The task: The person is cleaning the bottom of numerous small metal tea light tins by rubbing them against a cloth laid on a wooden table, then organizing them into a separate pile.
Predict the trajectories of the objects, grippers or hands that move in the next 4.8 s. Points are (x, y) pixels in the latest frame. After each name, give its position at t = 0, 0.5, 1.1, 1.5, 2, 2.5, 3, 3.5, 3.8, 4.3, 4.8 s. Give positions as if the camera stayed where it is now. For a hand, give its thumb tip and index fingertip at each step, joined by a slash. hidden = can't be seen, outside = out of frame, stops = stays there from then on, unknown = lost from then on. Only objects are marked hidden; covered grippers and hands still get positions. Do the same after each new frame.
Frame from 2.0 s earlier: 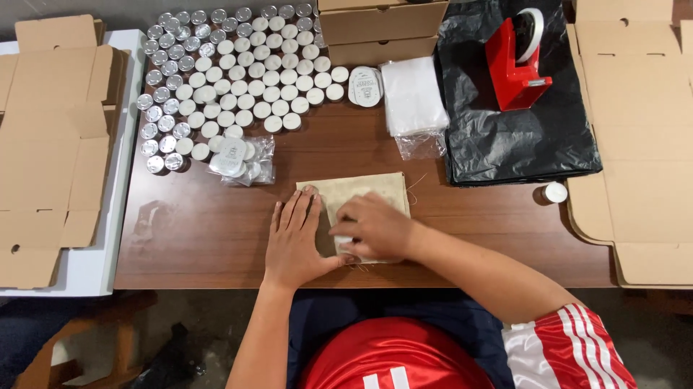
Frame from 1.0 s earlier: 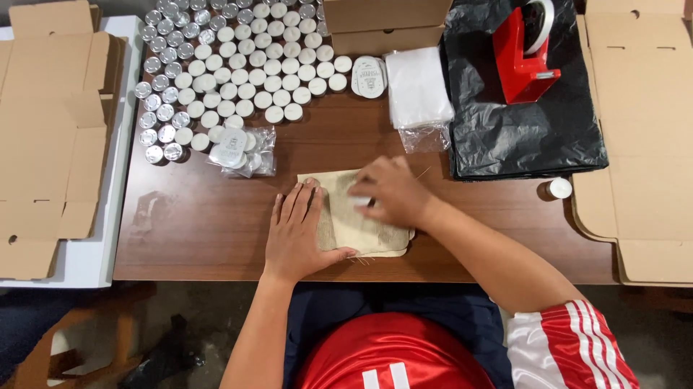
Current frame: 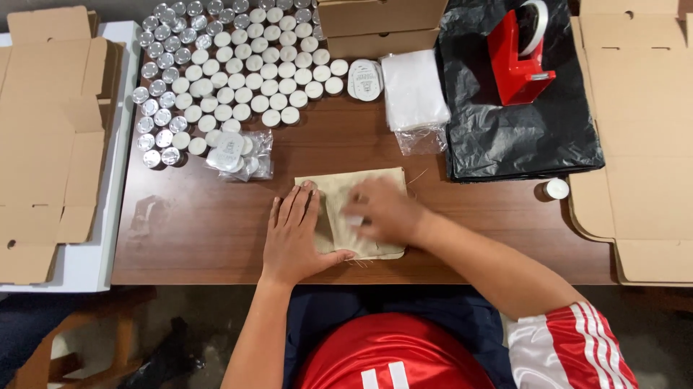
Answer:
white tea light in metal tin: (354, 219) (350, 222) (362, 194) (363, 188) (367, 181) (351, 204) (356, 198) (355, 193) (360, 188) (358, 195) (361, 195)
right hand: (349, 229)/(342, 215) (352, 236)/(336, 206) (355, 209)/(355, 175) (355, 206)/(359, 178) (361, 192)/(365, 168) (353, 212)/(345, 195) (350, 209)/(355, 190) (352, 205)/(355, 186) (353, 194)/(355, 178) (353, 204)/(359, 188) (354, 204)/(363, 187)

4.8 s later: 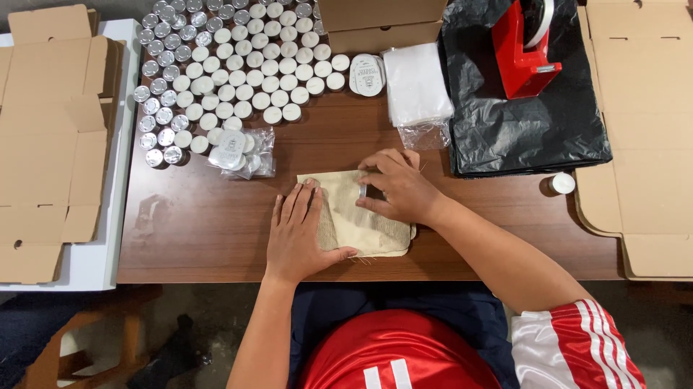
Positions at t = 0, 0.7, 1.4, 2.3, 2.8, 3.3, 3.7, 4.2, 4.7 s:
white tea light in metal tin: (363, 191) (363, 191) (365, 192) (359, 189) (353, 218) (354, 215) (352, 218) (360, 193) (359, 183)
right hand: (356, 201)/(365, 184) (361, 199)/(364, 184) (360, 199)/(366, 185) (355, 202)/(358, 180) (352, 228)/(348, 210) (354, 223)/(354, 211) (350, 226)/(349, 213) (358, 203)/(359, 186) (355, 194)/(358, 169)

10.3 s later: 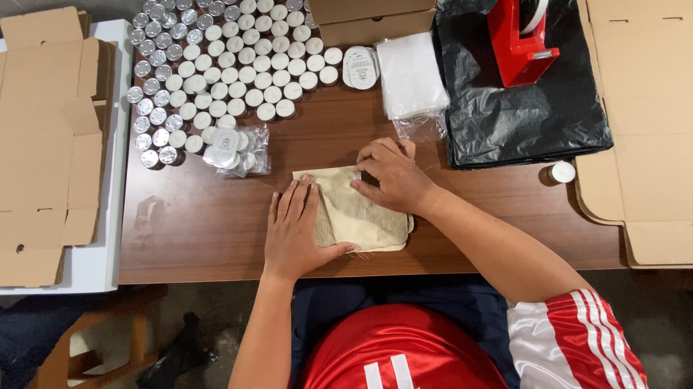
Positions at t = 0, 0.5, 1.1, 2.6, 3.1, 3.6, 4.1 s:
white tea light in metal tin: (357, 176) (356, 175) (357, 173) (355, 212) (404, 219) (471, 201) (425, 206)
right hand: (353, 184)/(358, 173) (354, 185)/(358, 167) (353, 183)/(358, 163) (349, 223)/(353, 205) (401, 229)/(400, 213) (502, 201)/(455, 179) (423, 215)/(413, 182)

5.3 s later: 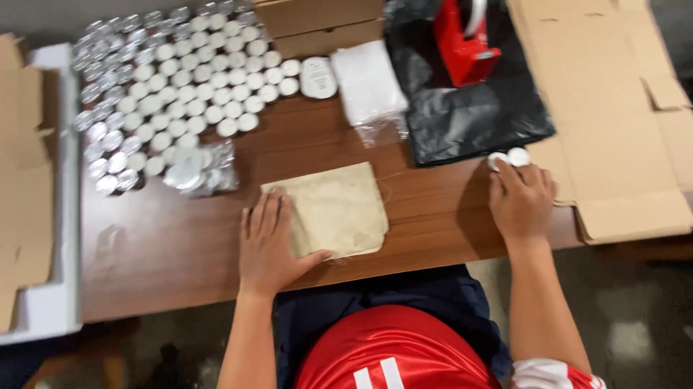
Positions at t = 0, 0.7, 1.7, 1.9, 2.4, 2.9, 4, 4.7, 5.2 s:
white tea light in metal tin: (247, 122) (245, 121) (321, 208) (321, 208) (321, 211) (318, 220) (324, 203) (324, 208) (325, 226)
left hand: (330, 254)/(287, 197) (252, 137)/(246, 129) (330, 236)/(311, 185) (330, 240)/(305, 186) (331, 247)/(301, 182) (333, 250)/(301, 182) (335, 254)/(302, 181) stops
right hand: (497, 173)/(496, 162) (477, 174)/(482, 162) (452, 182)/(457, 165) (366, 212)/(359, 192) (316, 220)/(310, 207) (313, 228)/(307, 215) (319, 214)/(315, 198) (315, 219)/(316, 202) (321, 237)/(315, 222)

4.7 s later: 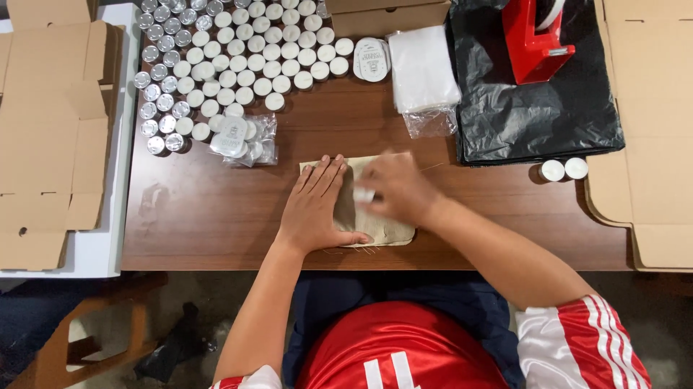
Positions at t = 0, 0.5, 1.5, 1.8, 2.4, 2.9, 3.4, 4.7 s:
white tea light in metal tin: (364, 196) (361, 215) (358, 184) (358, 187) (358, 178) (361, 177) (361, 184) (359, 177)
right hand: (354, 206)/(357, 189) (357, 225)/(352, 208) (358, 200)/(353, 183) (358, 196)/(353, 175) (352, 187)/(357, 170) (359, 181)/(357, 167) (358, 192)/(362, 176) (355, 186)/(354, 166)

